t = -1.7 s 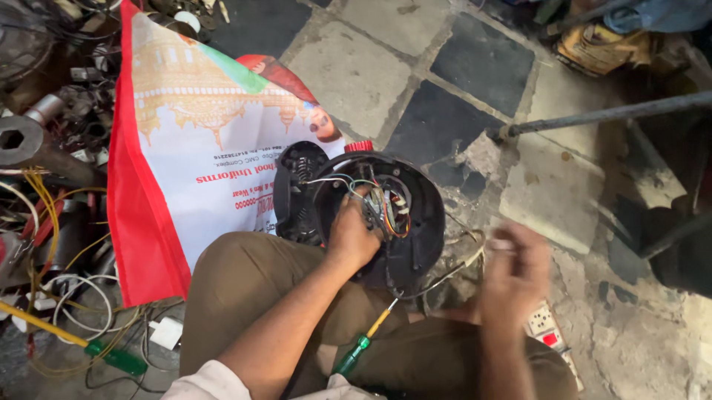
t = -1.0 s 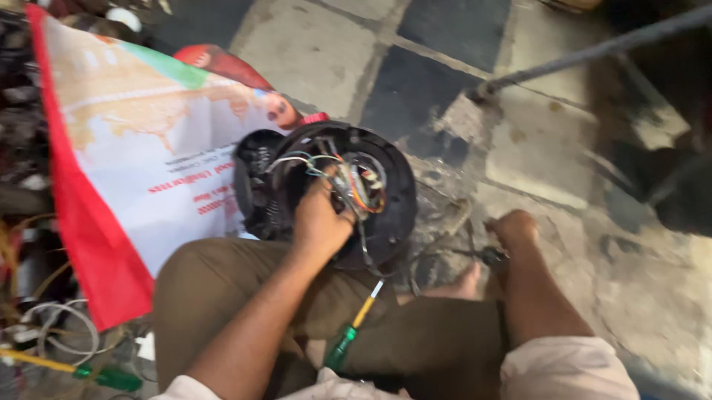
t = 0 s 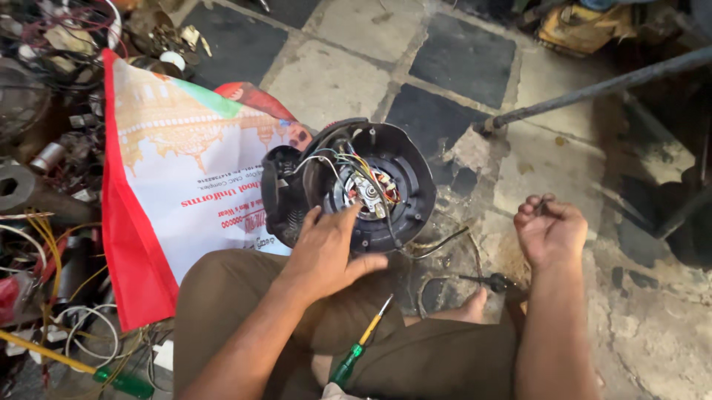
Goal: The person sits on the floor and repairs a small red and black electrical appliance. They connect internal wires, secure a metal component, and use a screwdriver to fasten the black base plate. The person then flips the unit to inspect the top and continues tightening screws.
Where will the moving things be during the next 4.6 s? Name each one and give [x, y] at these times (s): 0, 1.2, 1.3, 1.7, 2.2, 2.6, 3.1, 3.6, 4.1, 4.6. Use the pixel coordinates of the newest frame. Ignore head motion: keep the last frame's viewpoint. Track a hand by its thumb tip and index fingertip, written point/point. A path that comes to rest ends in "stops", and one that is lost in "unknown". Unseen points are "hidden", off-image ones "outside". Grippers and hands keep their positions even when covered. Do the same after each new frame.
red and black appliance body with motor: [369, 187] [358, 214] [358, 214] [358, 214] [358, 214] [358, 214] [361, 193] [371, 192] [369, 191] [365, 194]
left hand: [376, 259]/[353, 207] [352, 175]/[376, 131] [361, 198]/[364, 141] [371, 178]/[358, 177] [392, 275]/[386, 251] [359, 262]/[367, 249] [354, 247]/[352, 235] [379, 256]/[373, 253] [373, 252]/[372, 251] [371, 254]/[368, 253]
right hand: [550, 201]/[547, 197] [476, 273]/[476, 273] [475, 272]/[475, 272] [474, 272]/[475, 272] [442, 278]/[438, 270] [405, 288]/[407, 273] [388, 211]/[387, 201] [418, 204]/[417, 205] [418, 199]/[420, 198] [418, 198]/[418, 198]

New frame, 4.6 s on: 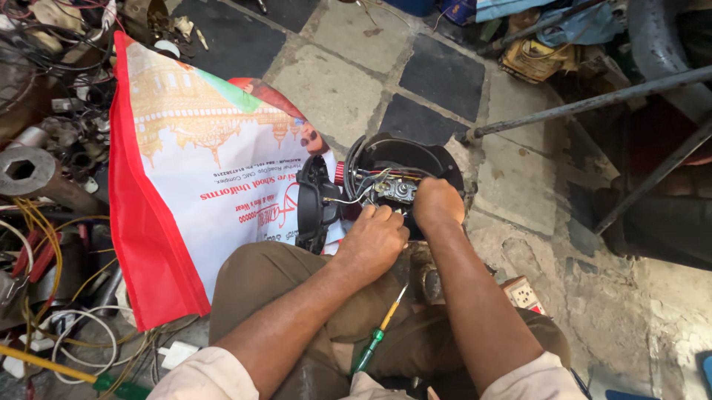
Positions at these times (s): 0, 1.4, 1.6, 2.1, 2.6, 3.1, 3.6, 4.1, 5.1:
left hand: [401, 243]/[397, 242] [398, 240]/[396, 240] [400, 240]/[398, 240] [400, 240]/[399, 241] [403, 242]/[401, 241] [401, 246]/[395, 242] [401, 250]/[394, 244] [400, 252]/[394, 244] [403, 236]/[402, 226]
right hand: [429, 194]/[426, 194] [429, 192]/[428, 191] [430, 192]/[429, 191] [431, 194]/[430, 192] [432, 190]/[432, 190] [425, 197]/[422, 194] [424, 197]/[420, 193] [410, 207]/[413, 186] [417, 197]/[415, 188]

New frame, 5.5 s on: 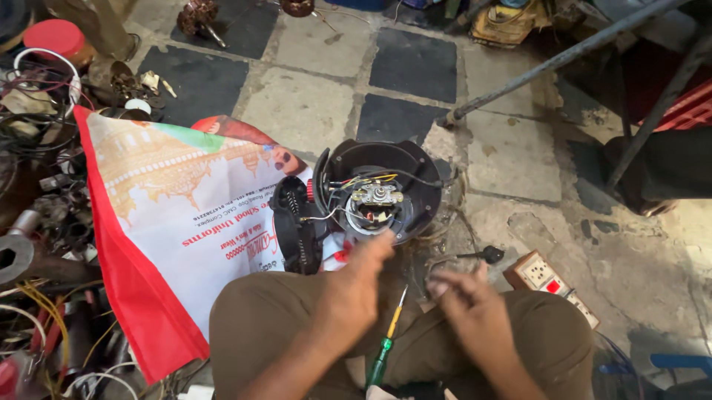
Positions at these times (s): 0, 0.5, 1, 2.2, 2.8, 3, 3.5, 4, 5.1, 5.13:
red and black appliance body with motor: [380, 193] [380, 193] [377, 195] [397, 182] [384, 190] [382, 190] [378, 187] [366, 184] [381, 180] [379, 180]
left hand: [370, 266]/[386, 234] [430, 309]/[461, 280] [342, 152]/[320, 155] [427, 219]/[435, 202] [409, 190]/[410, 188] [407, 192]/[406, 192] [410, 189]/[406, 190] [398, 184]/[394, 181] [400, 185]/[409, 159] [398, 185]/[408, 161]
right hand: [438, 287]/[434, 276] [421, 292]/[415, 290] [417, 242]/[411, 237] [439, 224]/[433, 219] [441, 235]/[439, 230] [428, 232]/[429, 225] [423, 230]/[425, 225] [417, 229]/[418, 226] [420, 165]/[425, 163] [421, 166]/[427, 164]

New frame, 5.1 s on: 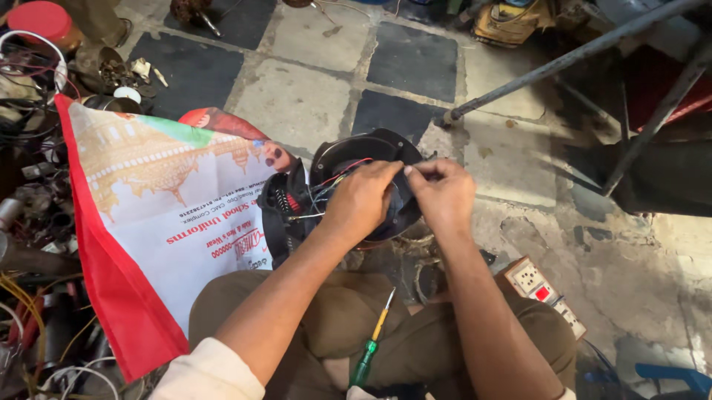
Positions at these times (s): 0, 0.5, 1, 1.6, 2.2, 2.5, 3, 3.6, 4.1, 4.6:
red and black appliance body with motor: [367, 184] [373, 187] [375, 192] [382, 189] [391, 187] [388, 188] [389, 190] [389, 189] [388, 190] [395, 193]
round black vented base plate: [283, 218] [274, 194] [289, 207] [320, 266] [335, 272] stops
left hand: [387, 190]/[397, 167] [339, 195]/[337, 174] [285, 229]/[251, 185] [379, 308]/[373, 252] [369, 172]/[379, 165] [383, 180]/[387, 182] [386, 179]/[386, 181] [385, 180]/[387, 185] [384, 181]/[390, 185] [393, 199]/[399, 190]
right hand: [412, 171]/[418, 169] [417, 191]/[426, 188] [411, 201]/[418, 198] [420, 188]/[426, 181] [403, 183]/[404, 178] [398, 179]/[403, 176] [398, 178]/[400, 175] [396, 178]/[397, 177] [398, 180]/[397, 175] [415, 211]/[408, 194]

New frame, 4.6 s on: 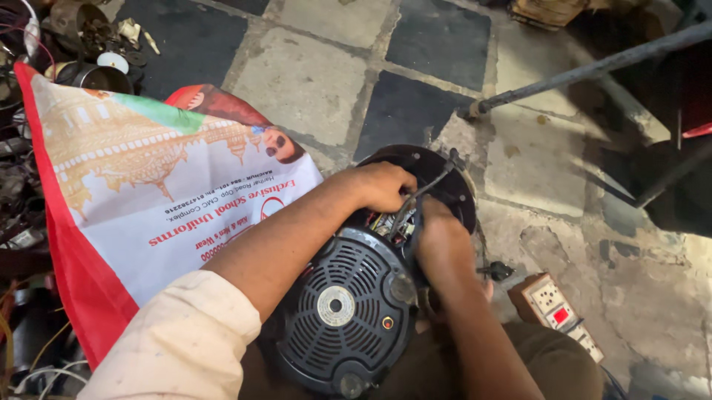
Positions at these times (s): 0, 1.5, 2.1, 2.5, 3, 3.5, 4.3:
red and black appliance body with motor: [409, 202] [411, 204] [411, 203] [406, 202] [401, 199] [398, 199] [395, 201]
left hand: [405, 204]/[413, 194] [401, 194]/[403, 185] [396, 192]/[403, 183] stops
right hand: [430, 224]/[424, 202] [424, 203]/[417, 197] [430, 198]/[425, 195] [426, 204]/[414, 184] [419, 198]/[414, 185] [422, 195]/[414, 187] [423, 190]/[417, 183]

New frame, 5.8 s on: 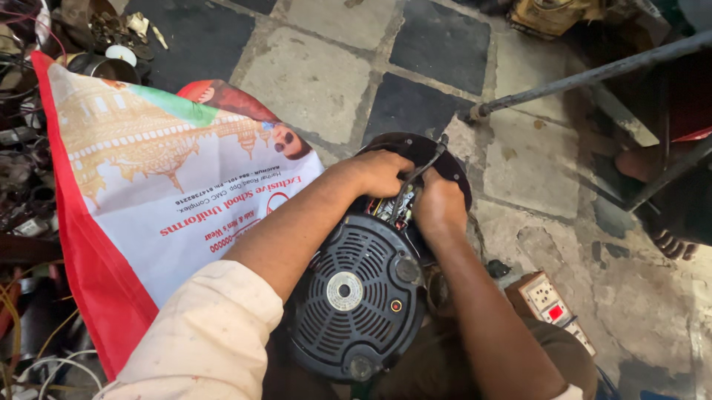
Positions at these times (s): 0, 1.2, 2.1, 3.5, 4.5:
red and black appliance body with motor: [409, 189] [492, 336] stops
round black vented base plate: [345, 292] [347, 284] [373, 154] [410, 190] [409, 188]
left hand: [403, 189]/[412, 176] [310, 256]/[292, 231] [317, 135]/[333, 134] [376, 142]/[366, 139] [373, 139]/[361, 147]
right hand: [424, 190]/[419, 172] [417, 271]/[418, 249] [466, 235]/[467, 225] [452, 214]/[477, 190] [452, 217]/[478, 188]

